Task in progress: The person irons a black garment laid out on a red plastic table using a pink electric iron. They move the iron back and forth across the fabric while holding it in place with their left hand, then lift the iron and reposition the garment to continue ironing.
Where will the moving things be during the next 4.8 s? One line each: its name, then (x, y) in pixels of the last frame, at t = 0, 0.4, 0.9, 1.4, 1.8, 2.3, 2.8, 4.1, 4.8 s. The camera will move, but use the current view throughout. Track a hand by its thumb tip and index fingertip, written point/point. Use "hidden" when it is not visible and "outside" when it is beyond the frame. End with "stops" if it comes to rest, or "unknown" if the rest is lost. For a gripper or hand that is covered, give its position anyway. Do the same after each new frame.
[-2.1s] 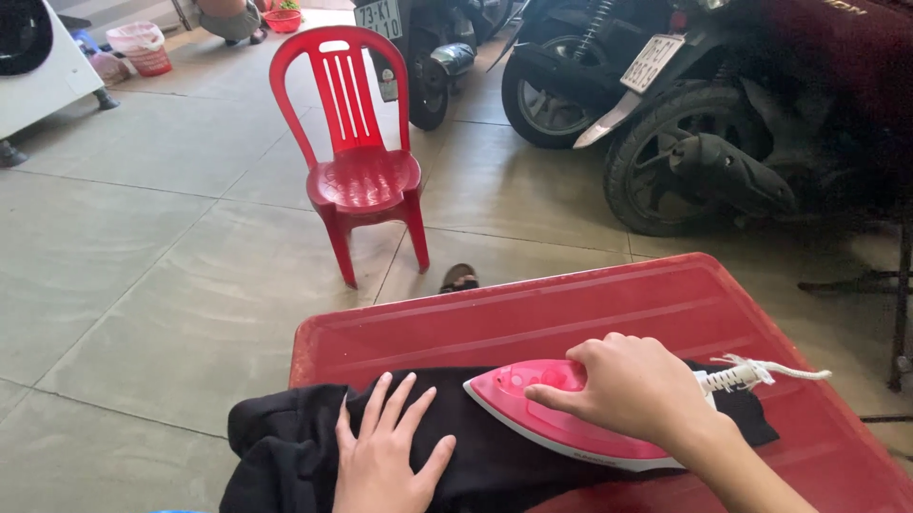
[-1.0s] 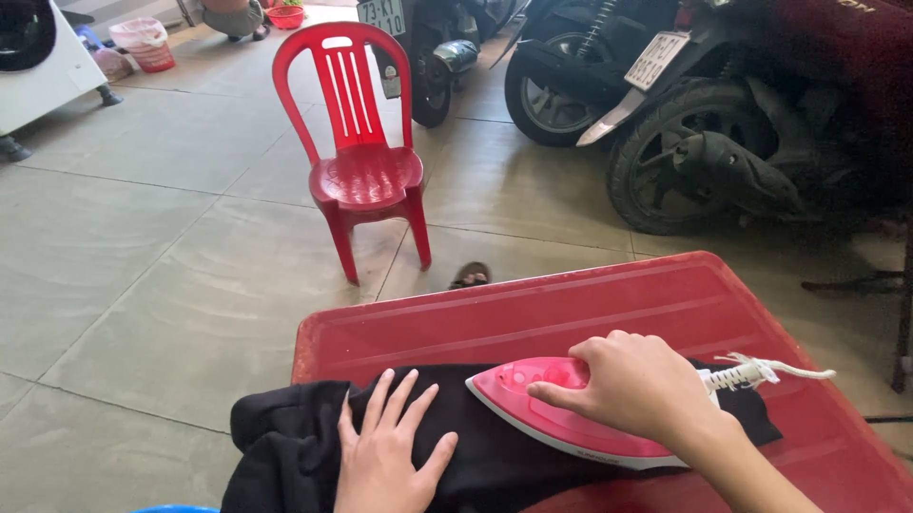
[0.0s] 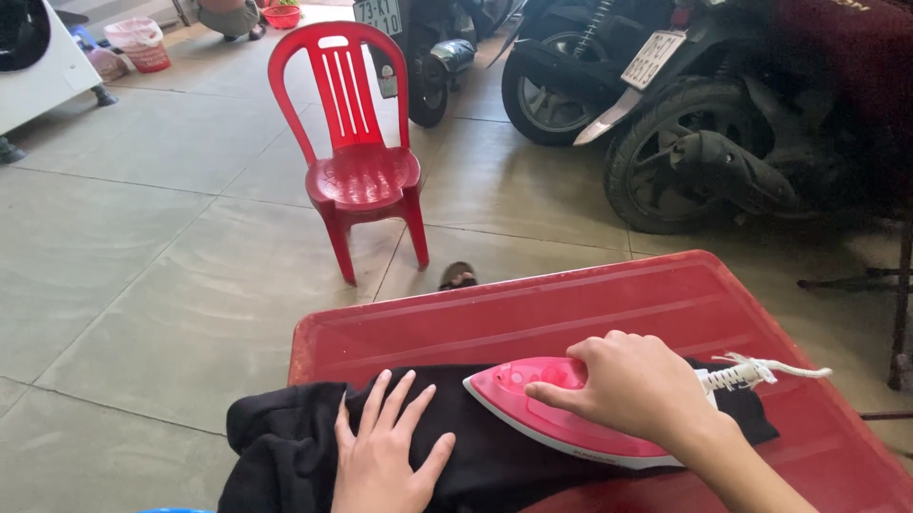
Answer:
left hand: (450, 436)/(431, 387) (449, 436)/(431, 388) (450, 437)/(432, 388) (449, 436)/(431, 388) (450, 436)/(434, 388) (423, 430)/(435, 389) (424, 432)/(436, 388) (436, 432)/(436, 390) (434, 430)/(435, 390)
right hand: (528, 391)/(596, 395) (527, 391)/(598, 397) (528, 389)/(604, 396) (530, 396)/(600, 398) (533, 418)/(614, 400) (550, 440)/(624, 413) (528, 397)/(609, 401) (531, 407)/(603, 408) (530, 406)/(606, 408)

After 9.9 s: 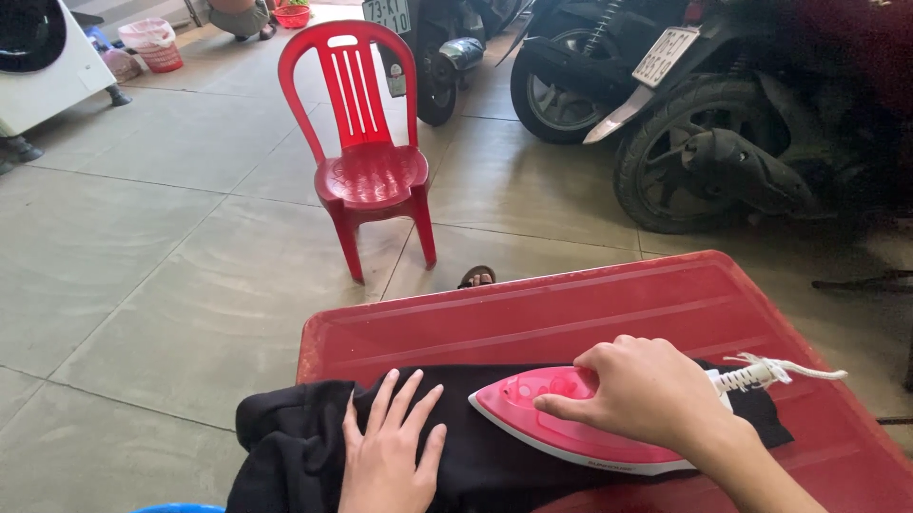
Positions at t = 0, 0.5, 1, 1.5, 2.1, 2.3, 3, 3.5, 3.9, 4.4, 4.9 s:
right hand: (537, 406)/(611, 409) (537, 406)/(610, 408) (538, 406)/(609, 408) (540, 407)/(616, 407) (535, 396)/(615, 406) (535, 397)/(611, 406) (537, 398)/(608, 405) (538, 396)/(605, 402) (533, 371)/(613, 394) (534, 368)/(614, 394) (531, 387)/(613, 399)

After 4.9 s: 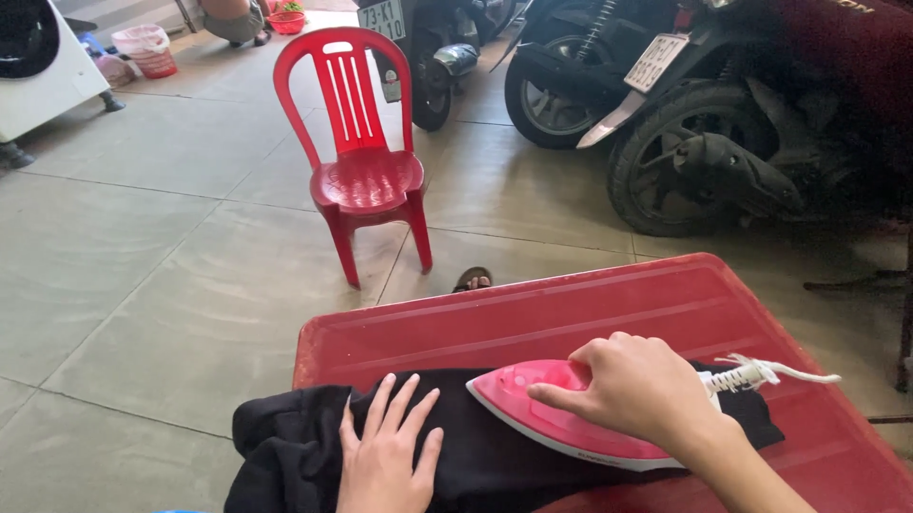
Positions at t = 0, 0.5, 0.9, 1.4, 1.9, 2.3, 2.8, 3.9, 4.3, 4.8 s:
pink electric iron: (581, 415) (583, 412) (593, 430) (692, 417) (896, 427) (872, 422) (654, 436) (547, 320) (456, 351) (436, 363)
black garment: (471, 443) (471, 443) (471, 443) (510, 431) (589, 413) (546, 405) (532, 408) (500, 404) (511, 408) (544, 406)
left hand: (439, 433)/(437, 391) (435, 434)/(436, 390) (369, 421)/(391, 371) (465, 432)/(441, 397) (518, 453)/(505, 394) (735, 409)/(723, 371) (366, 434)/(389, 400) (326, 390)/(306, 371) (310, 357)/(306, 358) (309, 360)/(310, 363)
right hand: (527, 391)/(608, 402) (527, 381)/(604, 401) (547, 444)/(622, 418) (630, 401)/(708, 403) (835, 388)/outside (864, 399)/outside (592, 435)/(669, 418) (502, 322)/(564, 326) (415, 353)/(479, 341) (395, 366)/(459, 347)

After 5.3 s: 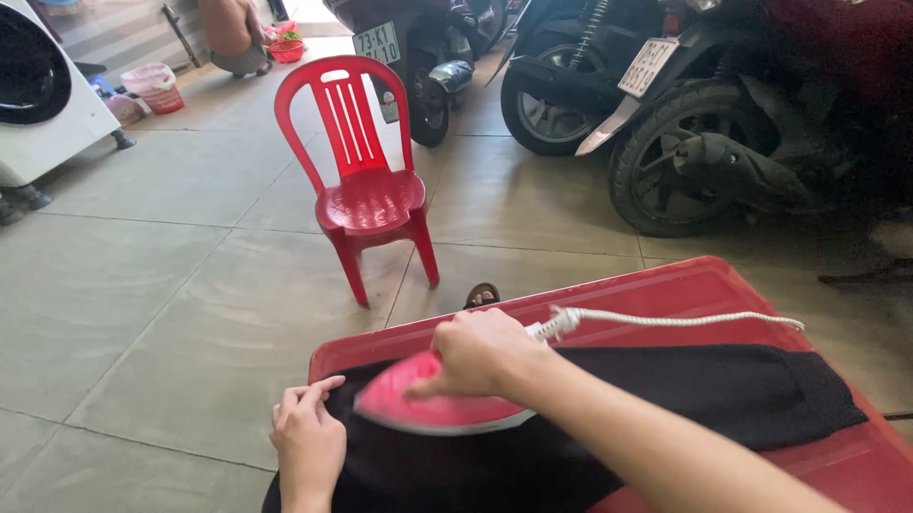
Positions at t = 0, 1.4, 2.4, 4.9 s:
pink electric iron: (449, 393) (618, 390) (600, 388) (731, 259)
black garment: (556, 432) (531, 436) (531, 436) (570, 451)
left hand: (318, 404)/(341, 379) (489, 439)/(471, 394) (463, 402)/(467, 375) unknown
right hand: (402, 399)/(466, 378) (564, 378)/(635, 378) (555, 390)/(622, 364) (794, 479)/(789, 480)

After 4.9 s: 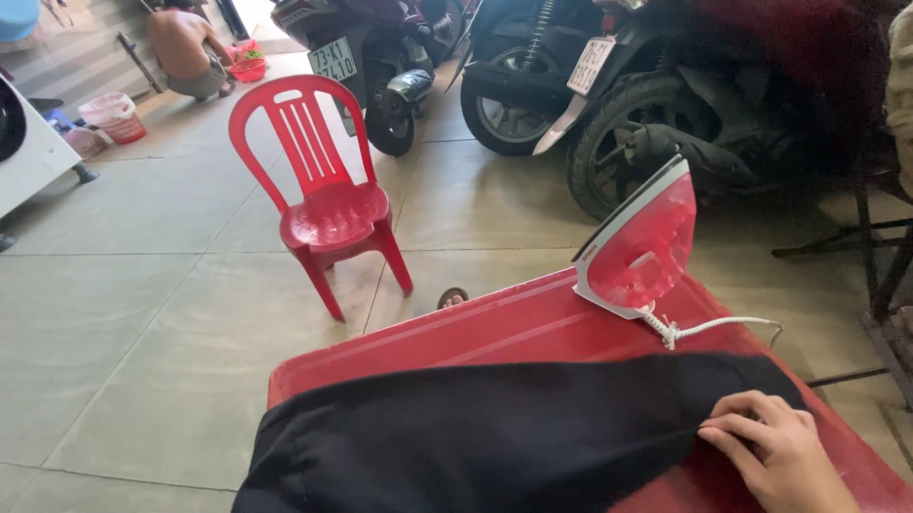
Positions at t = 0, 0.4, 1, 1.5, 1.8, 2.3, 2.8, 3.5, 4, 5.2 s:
pink electric iron: (642, 245) (642, 245) (642, 245) (642, 245) (642, 245) (642, 245) (642, 245) (642, 245) (642, 245) (629, 229)
black garment: (521, 435) (511, 429) (511, 429) (511, 429) (511, 429) (511, 429) (511, 429) (511, 429) (511, 429) (498, 428)
right hand: (709, 436)/(706, 437) (615, 474)/(597, 433) (599, 429)/(587, 391) (603, 465)/(594, 364) (538, 456)/(531, 382) (528, 455)/(521, 373) (505, 468)/(502, 376) (554, 408)/(558, 361) (545, 408)/(558, 353) (631, 263)/(643, 275)

